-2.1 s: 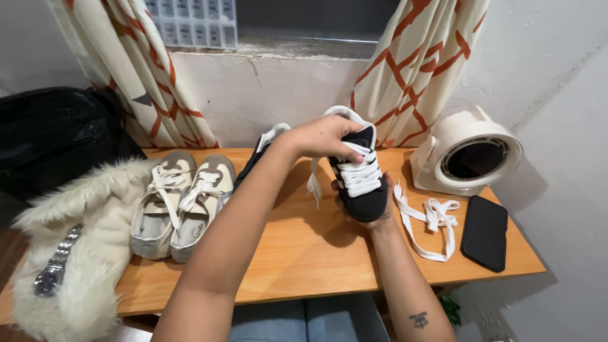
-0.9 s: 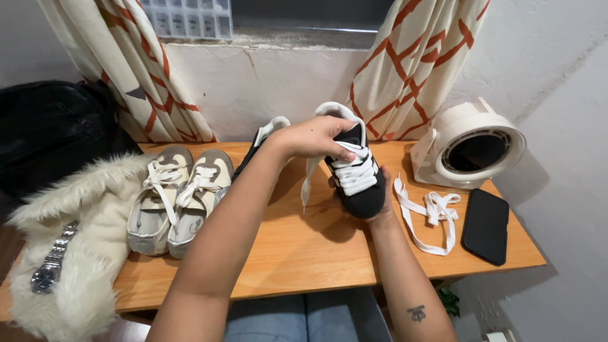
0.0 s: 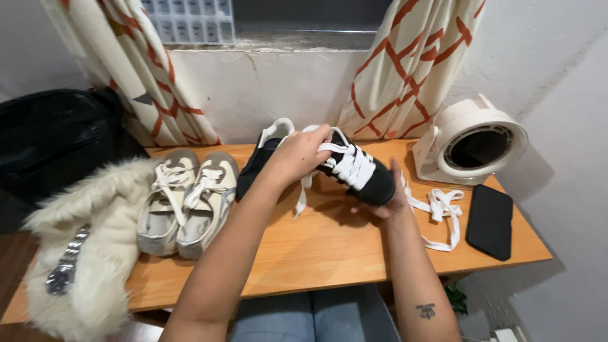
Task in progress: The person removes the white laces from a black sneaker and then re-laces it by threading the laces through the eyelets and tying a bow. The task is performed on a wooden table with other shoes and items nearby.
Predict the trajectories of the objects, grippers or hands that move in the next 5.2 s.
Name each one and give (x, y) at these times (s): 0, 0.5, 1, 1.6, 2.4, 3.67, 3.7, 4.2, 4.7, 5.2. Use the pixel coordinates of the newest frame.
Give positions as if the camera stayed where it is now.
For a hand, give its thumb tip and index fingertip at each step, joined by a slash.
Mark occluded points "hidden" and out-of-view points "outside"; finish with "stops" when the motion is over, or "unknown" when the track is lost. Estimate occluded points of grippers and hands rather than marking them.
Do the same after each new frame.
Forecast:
black sneaker with white stripes: (351, 168) (351, 167) (350, 137) (352, 156) (356, 140) (353, 150) (353, 150) (360, 165) (359, 160) (341, 152)
white shoelace of the black sneaker: (351, 166) (352, 162) (347, 135) (349, 154) (355, 141) (344, 153) (344, 153) (361, 166) (351, 162) (336, 167)
left hand: (328, 150)/(324, 138) (332, 187)/(326, 193) (329, 144)/(335, 148) (326, 163)/(334, 160) (332, 155)/(340, 146) (330, 161)/(333, 150) (330, 162)/(334, 151) (338, 171)/(341, 164) (334, 167)/(335, 158) (318, 159)/(318, 149)
right hand: (396, 158)/(353, 161) (382, 163)/(373, 156) (376, 138)/(403, 122) (383, 136)/(379, 129) (361, 158)/(364, 155) (339, 186)/(338, 176) (339, 187)/(337, 177) (345, 198)/(343, 194) (344, 197)/(334, 187) (357, 219)/(361, 203)

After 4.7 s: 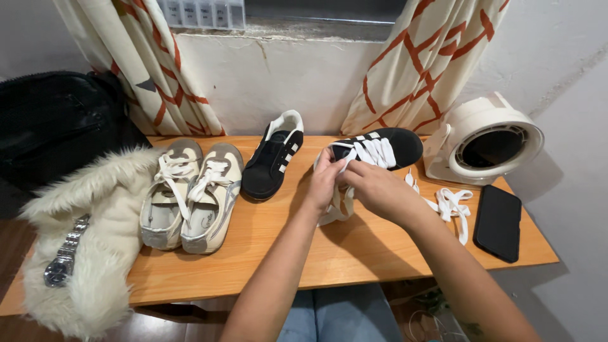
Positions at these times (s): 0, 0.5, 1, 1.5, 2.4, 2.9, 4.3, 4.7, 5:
black sneaker with white stripes: (369, 154) (350, 145) (347, 142) (348, 140) (352, 142) (360, 152) (361, 153) (359, 150) (358, 147)
white shoelace of the black sneaker: (363, 156) (348, 161) (357, 157) (363, 152) (352, 157) (362, 156) (363, 156) (360, 153) (357, 151)
left hand: (343, 160)/(344, 152) (326, 152)/(326, 142) (324, 149)/(324, 142) (322, 148)/(322, 139) (325, 151)/(325, 138) (342, 159)/(339, 150) (341, 160)/(339, 152) (338, 159)/(335, 152) (331, 157)/(329, 151)
right hand: (354, 192)/(345, 182) (369, 214)/(374, 199) (421, 193)/(422, 188) (468, 150)/(476, 130) (388, 149)/(385, 153) (359, 171)/(364, 169) (359, 166)/(364, 165) (358, 162)/(361, 164) (352, 159)/(356, 160)

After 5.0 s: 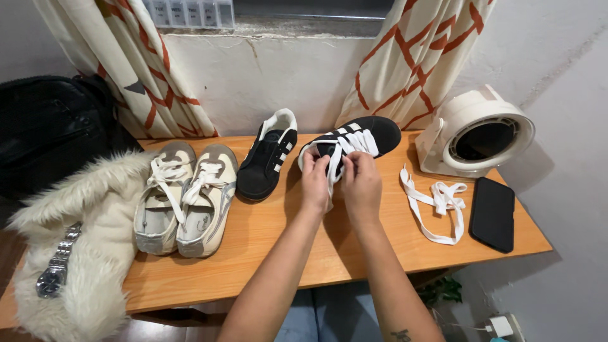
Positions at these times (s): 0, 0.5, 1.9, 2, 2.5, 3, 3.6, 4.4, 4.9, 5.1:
black sneaker with white stripes: (352, 145) (354, 148) (355, 165) (357, 169) (368, 173) stops
white shoelace of the black sneaker: (351, 149) (351, 151) (355, 172) (357, 177) (367, 182) stops
left hand: (326, 156)/(324, 150) (328, 153)/(326, 149) (346, 161)/(341, 155) (353, 166)/(351, 158) (364, 157)/(368, 159) (365, 164)/(365, 163) (363, 162)/(364, 161) (365, 172)/(370, 178) (366, 167)/(362, 167) (370, 171)/(372, 156)
right hand: (347, 158)/(351, 158) (349, 162)/(354, 162) (363, 171)/(390, 138) (363, 176)/(376, 154) (366, 178)/(379, 158) (365, 176)/(377, 158) (363, 180)/(379, 161) (372, 175)/(380, 162) stops

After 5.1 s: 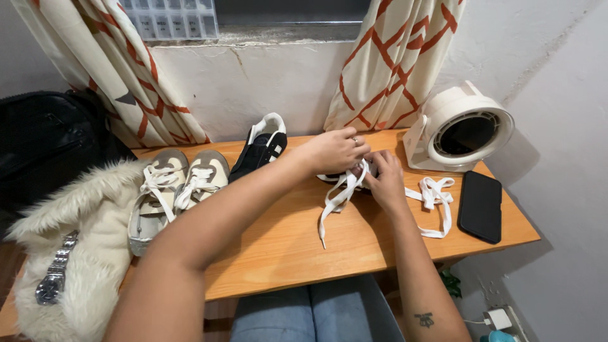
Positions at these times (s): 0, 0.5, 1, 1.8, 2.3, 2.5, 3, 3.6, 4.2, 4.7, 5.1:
white shoelace of the black sneaker: (351, 181) (351, 163) (352, 170) (356, 170) (353, 175) (356, 173) (354, 172) (356, 174) (356, 177) stops
left hand: (354, 167)/(354, 152) (296, 44)/(297, 37) (328, 114)/(325, 108) (337, 170)/(341, 165) (343, 179)/(339, 176) (341, 185)/(341, 175) (343, 172)/(338, 173) (338, 164)/(337, 139) (336, 165)/(336, 153) stops
right hand: (357, 171)/(367, 160) (359, 170)/(364, 158) (359, 171)/(362, 159) (375, 137)/(376, 134) (353, 153)/(353, 153) (365, 148)/(362, 147) (355, 153)/(354, 152) (391, 123)/(386, 125) (416, 109)/(423, 107) (383, 130)/(377, 126) (394, 114)/(401, 112)

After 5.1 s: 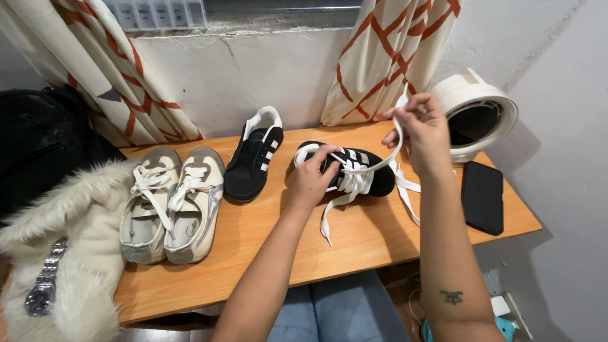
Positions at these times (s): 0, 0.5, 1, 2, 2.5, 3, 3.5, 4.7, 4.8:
left hand: (339, 161)/(338, 148) (339, 161)/(339, 148) (337, 161)/(336, 146) (335, 160)/(322, 153) (334, 161)/(333, 154) stops
right hand: (401, 107)/(408, 105) (365, 141)/(363, 135) (351, 153)/(351, 142) (347, 149)/(350, 141) (347, 148)/(351, 141) (347, 148)/(348, 146) (349, 146)/(347, 145) (356, 141)/(361, 144) (357, 142)/(363, 147)

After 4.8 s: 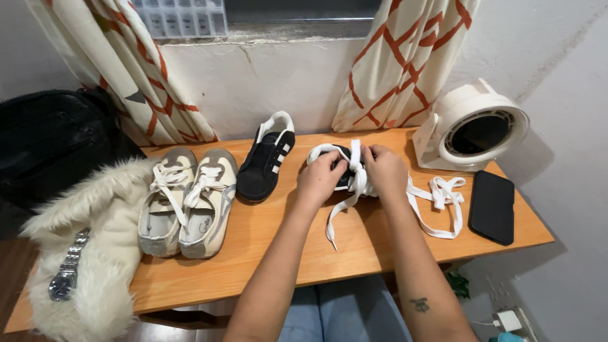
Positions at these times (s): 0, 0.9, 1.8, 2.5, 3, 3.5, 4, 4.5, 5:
black sneaker with white stripes: (350, 169) (344, 165) (353, 138) (353, 142) (341, 152) (340, 157) (339, 157) (339, 158) (334, 156)
white shoelace of the black sneaker: (357, 173) (354, 170) (346, 148) (354, 146) (353, 146) (354, 152) (351, 164) (352, 153) (345, 144)
left hand: (345, 163)/(342, 163) (334, 159)/(334, 156) (325, 146)/(330, 143) (324, 147)/(329, 145) (323, 137)/(323, 142) (332, 161)/(329, 146) (334, 161)/(328, 156) (333, 161)/(333, 153) (335, 160)/(332, 150)
right hand: (364, 148)/(370, 153) (360, 160)/(361, 166) (338, 185)/(334, 185) (376, 156)/(372, 162) (449, 130)/(437, 147) (408, 147)/(408, 129) (352, 213)/(348, 213) (397, 121)/(395, 119) (342, 146)/(345, 140)

